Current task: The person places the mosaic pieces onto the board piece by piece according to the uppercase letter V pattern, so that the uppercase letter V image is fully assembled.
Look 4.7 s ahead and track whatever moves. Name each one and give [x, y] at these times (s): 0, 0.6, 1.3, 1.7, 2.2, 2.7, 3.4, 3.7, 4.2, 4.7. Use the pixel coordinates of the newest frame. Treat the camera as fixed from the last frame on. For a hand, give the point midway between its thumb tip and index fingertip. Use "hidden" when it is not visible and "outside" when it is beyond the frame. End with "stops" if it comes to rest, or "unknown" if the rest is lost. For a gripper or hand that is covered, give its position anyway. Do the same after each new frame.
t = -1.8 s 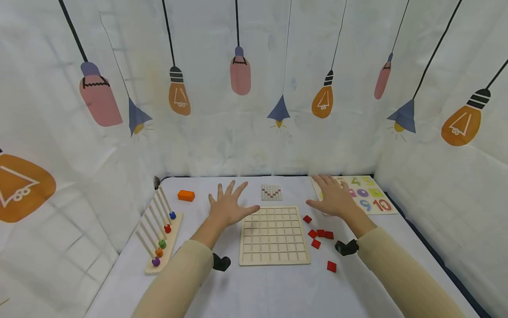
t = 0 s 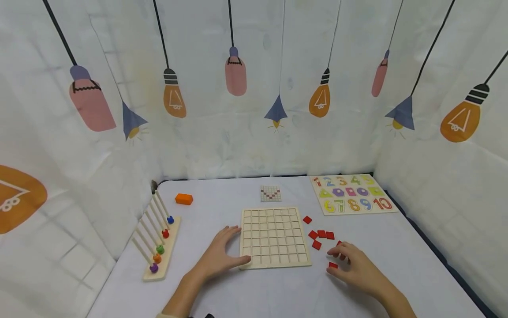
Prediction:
red square mosaic tile: [333, 266] [333, 266] [333, 267] [331, 260] [321, 251] [307, 244] [291, 242] [284, 244] [275, 248] [274, 249]
right hand: [320, 268] [323, 273] [323, 274] [322, 267] [312, 256] [297, 249] [281, 248] [274, 250] [265, 253] [264, 253]

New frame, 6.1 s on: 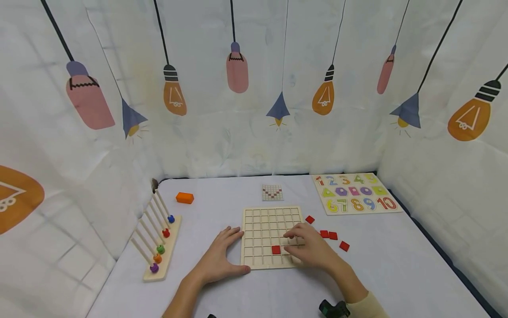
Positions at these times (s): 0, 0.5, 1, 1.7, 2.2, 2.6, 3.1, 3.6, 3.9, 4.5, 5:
red square mosaic tile: [319, 245] [319, 245] [319, 245] [319, 245] [320, 244] [320, 244] [319, 245] [316, 239] [312, 235] [295, 234] [281, 236]
right hand: [277, 247] [292, 245] [306, 247] [312, 249] [312, 249] [312, 249] [313, 249] [307, 244] [304, 240] [286, 239] [271, 241]

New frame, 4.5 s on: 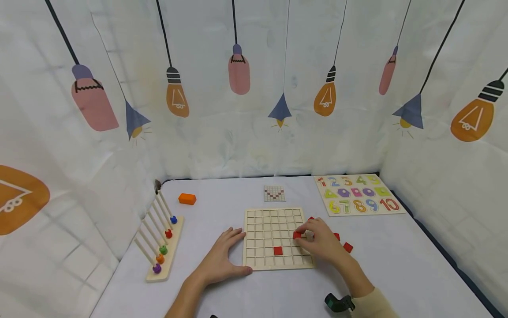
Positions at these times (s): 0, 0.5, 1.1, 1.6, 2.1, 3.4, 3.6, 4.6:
red square mosaic tile: [297, 235] [282, 237] [271, 240] stops
right hand: [288, 240] [273, 242] [261, 246] [258, 246] [258, 246] [293, 235] [298, 236] [310, 239]

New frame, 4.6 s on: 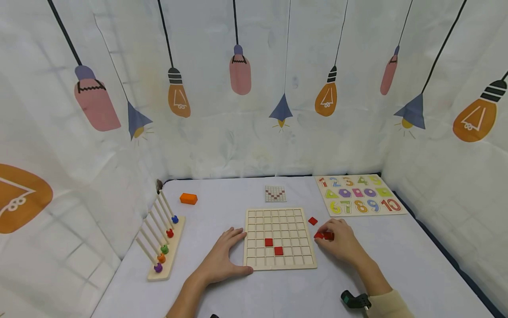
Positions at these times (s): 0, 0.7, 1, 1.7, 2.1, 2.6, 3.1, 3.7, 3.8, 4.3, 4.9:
red square mosaic tile: [319, 236] [319, 233] [314, 230] [294, 228] [284, 230] [272, 230] [263, 230] [259, 232] stops
right hand: [310, 240] [310, 237] [306, 234] [285, 232] [275, 234] [263, 233] [252, 234] [249, 236] stops

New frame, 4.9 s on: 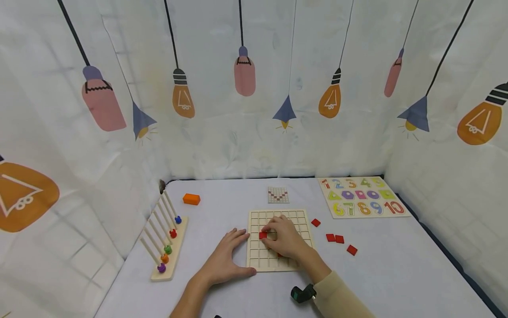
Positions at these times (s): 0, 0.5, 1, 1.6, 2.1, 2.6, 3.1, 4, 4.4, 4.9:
red square mosaic tile: [352, 250] [352, 250] [352, 250] [352, 250] [352, 250] [352, 250] [353, 249] [339, 236] [318, 228] [293, 226]
right hand: [254, 238] [268, 237] [292, 240] [315, 245] [331, 249] [342, 253] [343, 255] [330, 239] [309, 233] [283, 230]

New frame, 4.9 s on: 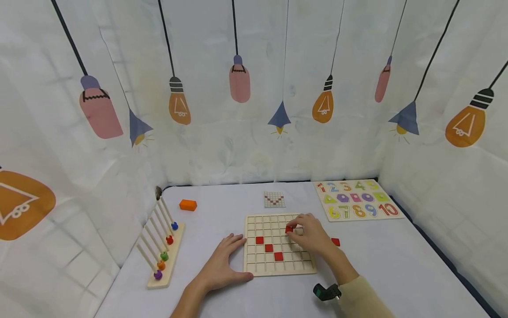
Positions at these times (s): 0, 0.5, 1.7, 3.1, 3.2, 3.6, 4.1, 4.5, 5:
red square mosaic tile: [289, 229] [271, 228] [251, 231] stops
right hand: [279, 233] [261, 232] [241, 234] [247, 231] [249, 230] [265, 225] [282, 223] [294, 224] [303, 227]

